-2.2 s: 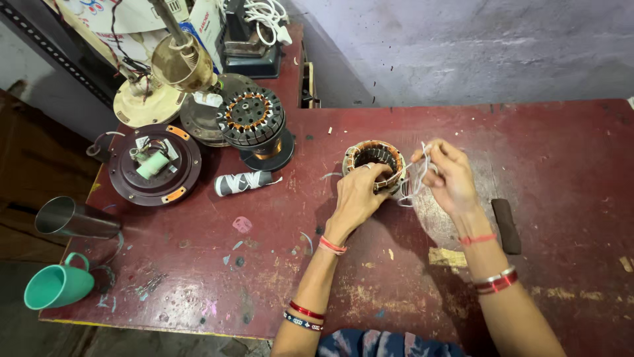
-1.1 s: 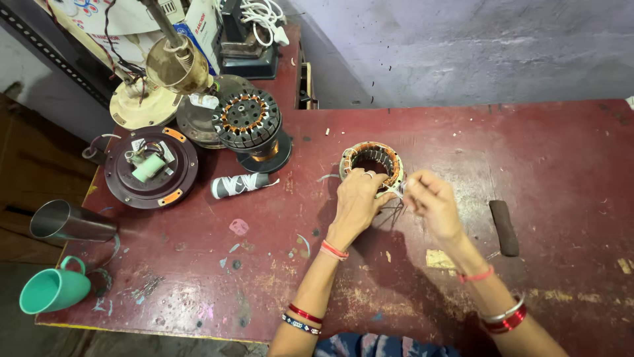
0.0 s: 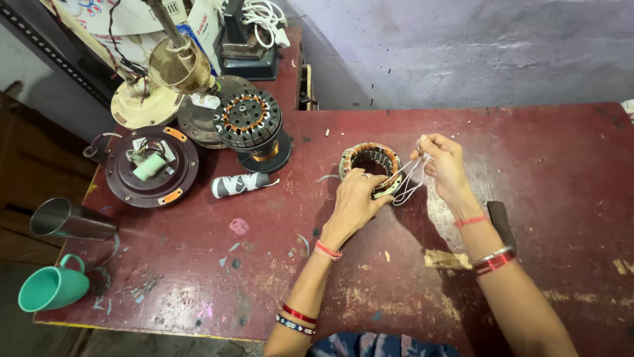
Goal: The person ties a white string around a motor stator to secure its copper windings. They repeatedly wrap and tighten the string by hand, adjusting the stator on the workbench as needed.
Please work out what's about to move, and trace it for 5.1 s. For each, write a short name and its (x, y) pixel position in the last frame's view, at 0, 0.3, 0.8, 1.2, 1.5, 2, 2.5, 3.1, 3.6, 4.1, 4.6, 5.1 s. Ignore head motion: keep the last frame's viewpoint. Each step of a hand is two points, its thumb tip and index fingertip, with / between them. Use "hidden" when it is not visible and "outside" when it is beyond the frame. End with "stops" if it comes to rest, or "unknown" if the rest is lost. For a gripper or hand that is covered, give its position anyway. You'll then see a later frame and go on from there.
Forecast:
white string: (409, 177) (419, 162) (407, 167) (409, 165) (415, 163) (415, 178) (418, 188) (415, 193) (411, 187) (412, 182) (404, 186) (405, 181)
left hand: (390, 200)/(385, 179) (387, 182)/(384, 181) (387, 176)/(385, 178) (385, 177)/(383, 180) (383, 176)/(380, 177) (379, 180)/(374, 179) (379, 179)/(375, 178) (379, 179)/(375, 178) (377, 177)/(372, 176) (376, 178)/(372, 176) stops
right hand: (424, 138)/(420, 145) (437, 140)/(433, 147) (423, 163)/(415, 158) (400, 165)/(394, 165) (408, 174)/(406, 171) (426, 196)/(417, 174) (444, 210)/(440, 169) (451, 183)/(444, 175) (400, 210)/(400, 201) (388, 212)/(388, 209) (376, 205)/(376, 201) (375, 197)/(376, 196)

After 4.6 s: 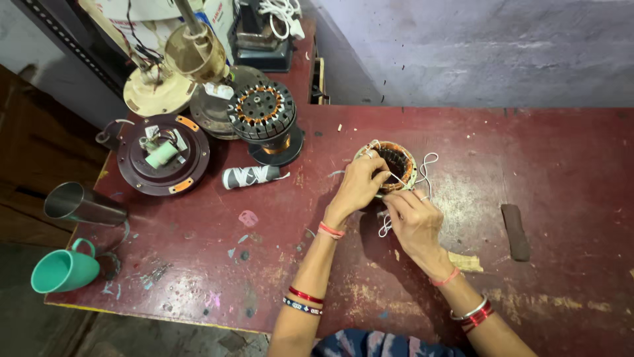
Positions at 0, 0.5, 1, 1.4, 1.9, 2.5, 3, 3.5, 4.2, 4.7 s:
white string: (418, 183) (419, 179) (393, 192) (383, 210) (384, 212) (384, 214) (382, 214) (384, 207) (434, 172) (405, 198)
right hand: (389, 201)/(388, 198) (387, 194)/(389, 193) (397, 199)/(398, 185) (400, 178)/(394, 170) (394, 178)/(393, 174) (394, 173)/(395, 169) (394, 179)/(392, 176) (395, 156)/(398, 153) (546, 102)/(528, 111) (424, 179)/(426, 174)

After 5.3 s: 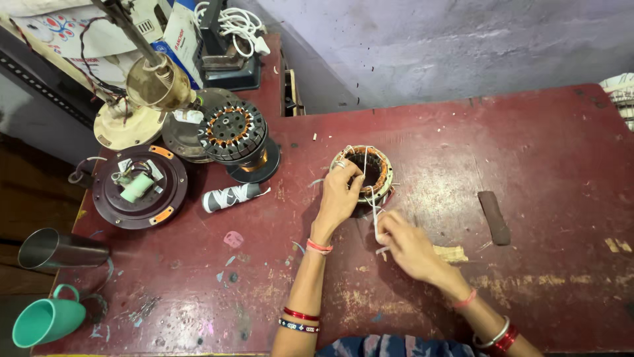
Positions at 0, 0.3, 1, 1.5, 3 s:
white string: (375, 213) (367, 218) (389, 216) (373, 218) (389, 209)
right hand: (382, 236)/(385, 237) (378, 229)/(379, 232) (412, 232)/(404, 225) (376, 237)/(375, 229) (409, 217)/(418, 210)

